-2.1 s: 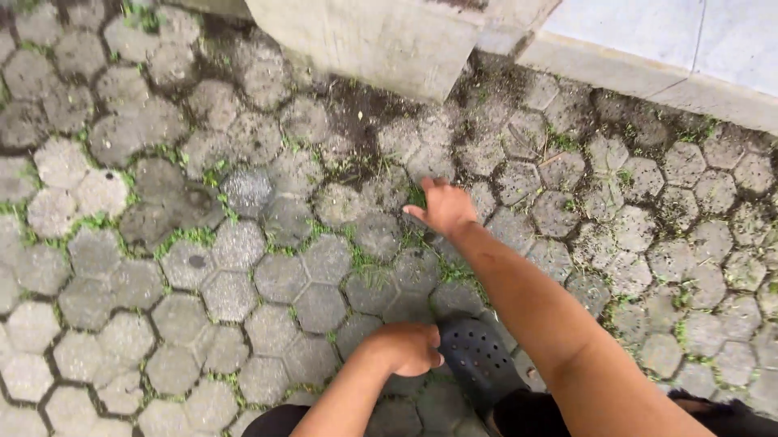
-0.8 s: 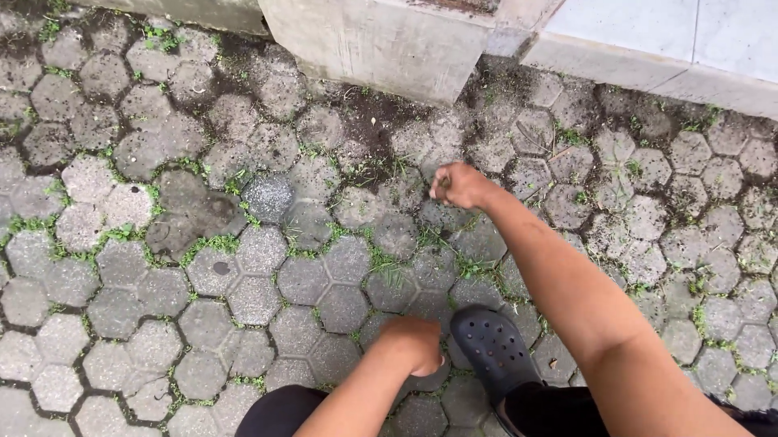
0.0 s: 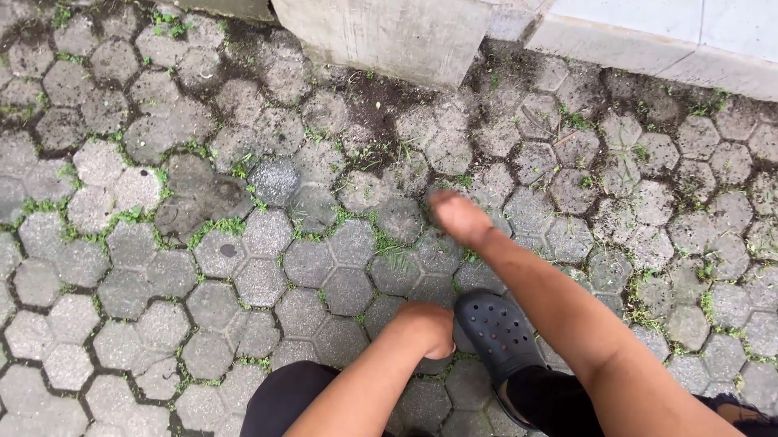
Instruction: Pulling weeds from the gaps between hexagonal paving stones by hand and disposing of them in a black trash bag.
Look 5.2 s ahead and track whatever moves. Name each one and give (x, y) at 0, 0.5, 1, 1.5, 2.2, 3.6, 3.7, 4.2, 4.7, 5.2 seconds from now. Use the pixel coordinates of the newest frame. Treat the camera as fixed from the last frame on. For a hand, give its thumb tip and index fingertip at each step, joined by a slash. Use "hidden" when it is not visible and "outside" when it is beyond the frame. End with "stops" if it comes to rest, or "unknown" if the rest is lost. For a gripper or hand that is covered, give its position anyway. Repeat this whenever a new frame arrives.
left hand: (446, 345)/(447, 329) (456, 341)/(443, 337) (455, 341)/(446, 324) (458, 348)/(446, 321) (455, 345)/(433, 327) (461, 342)/(446, 326) (462, 342)/(442, 325) (464, 340)/(446, 324) (431, 336)/(420, 321) (370, 312)/(349, 291)
right hand: (451, 210)/(436, 214) (447, 234)/(435, 221) (465, 206)/(465, 199) (475, 256)/(477, 247) (479, 224)/(482, 224) (481, 270)/(482, 252) (483, 265)/(479, 254) (496, 226)/(492, 224) (544, 290)/(540, 272) (485, 261)/(491, 257)

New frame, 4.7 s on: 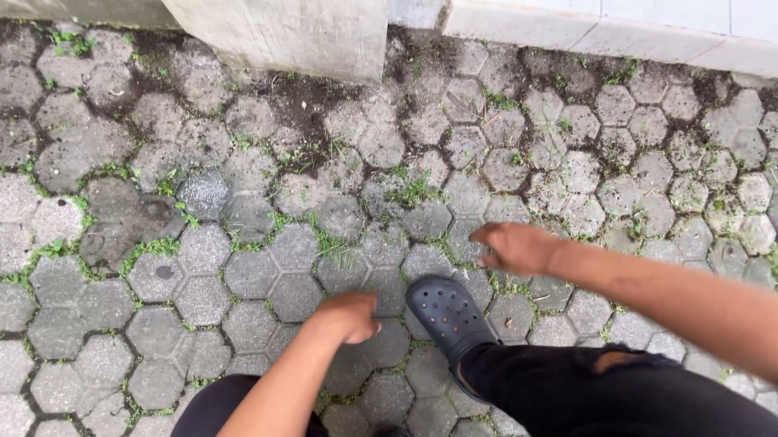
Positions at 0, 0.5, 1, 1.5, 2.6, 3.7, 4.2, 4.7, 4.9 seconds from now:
left hand: (382, 326)/(372, 314) (323, 312)/(302, 294) (302, 321)/(280, 286) (301, 314)/(277, 287) (302, 311)/(284, 284) stops
right hand: (477, 266)/(475, 249) (431, 245)/(437, 240) (441, 240)/(443, 242) (445, 251)/(447, 234) (449, 208)/(447, 199) (462, 269)/(482, 260) (478, 261)/(479, 272) (459, 215)/(464, 222) (473, 269)/(459, 254)

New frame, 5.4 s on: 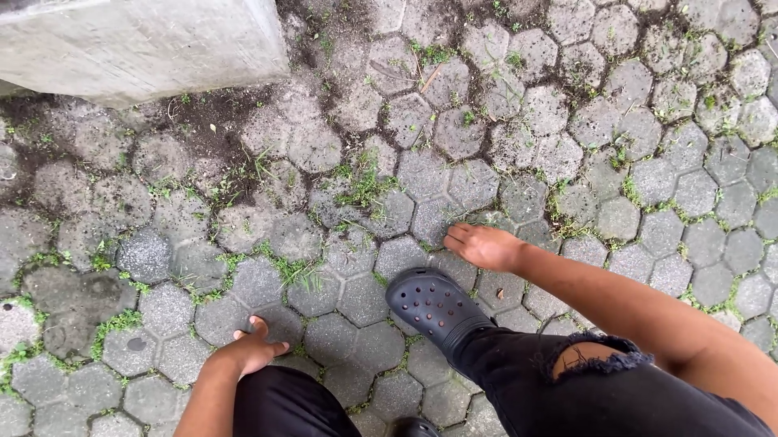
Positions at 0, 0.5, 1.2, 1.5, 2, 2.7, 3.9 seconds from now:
clump of green weeds: (362, 187) (362, 187) (362, 187) (362, 187) (357, 202) (373, 184) (373, 189)
right hand: (452, 248)/(448, 235) (420, 240)/(399, 225) (432, 248)/(432, 245) (402, 211)/(406, 206) (369, 221)/(358, 210) (345, 182)/(338, 162) (364, 164)/(357, 171)

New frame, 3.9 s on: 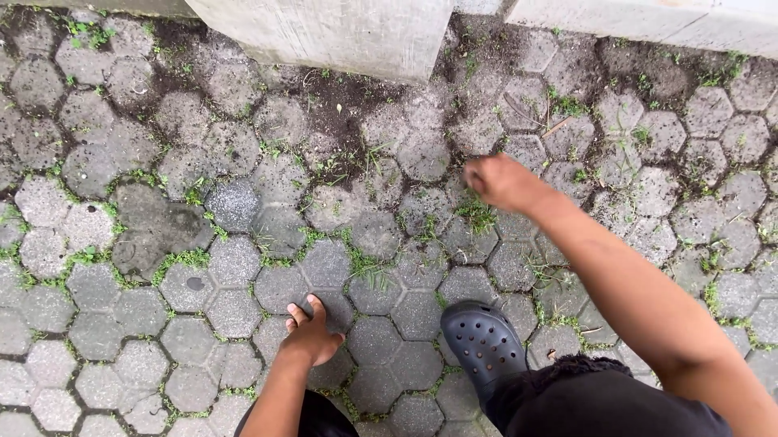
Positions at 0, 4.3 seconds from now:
left hand: (340, 336)/(310, 297) (316, 324)/(286, 291)
right hand: (477, 189)/(466, 193) (589, 183)/(573, 173)

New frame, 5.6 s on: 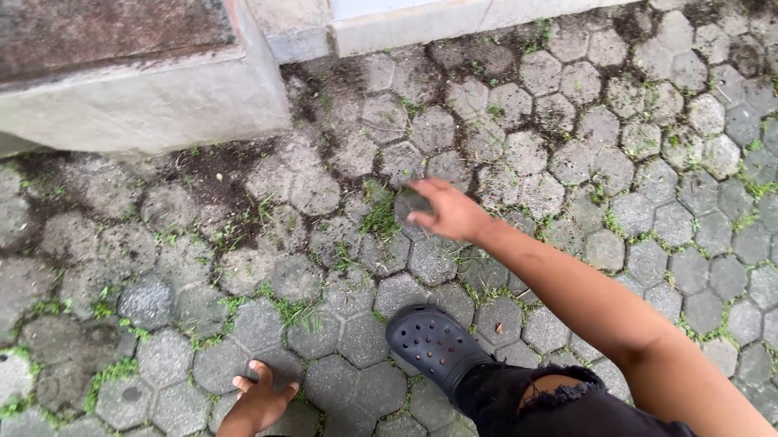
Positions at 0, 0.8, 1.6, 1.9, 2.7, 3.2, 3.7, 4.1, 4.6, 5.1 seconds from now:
clump of green weeds: (381, 216) (344, 246) (338, 260) (360, 249) (374, 238) (384, 227) stops
left hand: (293, 381)/(254, 362) (297, 380)/(259, 361) (307, 384)/(267, 363) (308, 384)/(266, 362) (308, 390)/(264, 365) stops
right hand: (412, 222)/(406, 190) (339, 276)/(324, 247) (328, 260)/(321, 252) (354, 269)/(343, 250) (350, 245)/(354, 235) (342, 264)/(348, 266) (346, 272)/(346, 269) (341, 258)/(347, 254) (343, 265)/(345, 263) (309, 335)/(281, 309)

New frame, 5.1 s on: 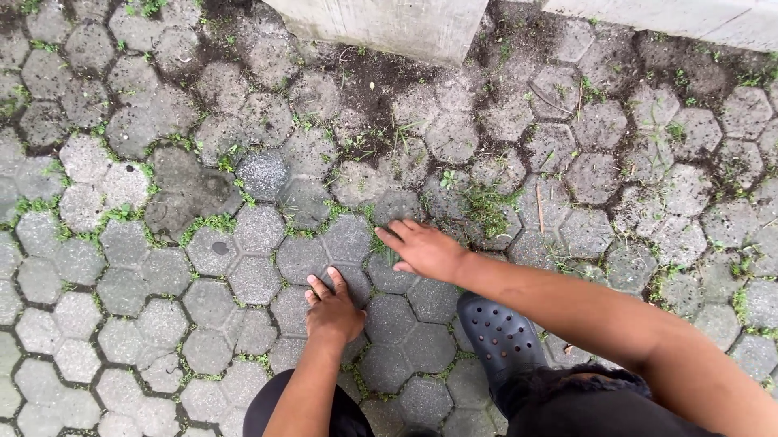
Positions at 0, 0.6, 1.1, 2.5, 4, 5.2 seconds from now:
right hand: (397, 268)/(380, 234) (381, 245)/(387, 243) (394, 225)/(392, 227) (399, 234)/(392, 210) (388, 189)/(390, 188) (415, 239)/(409, 240)

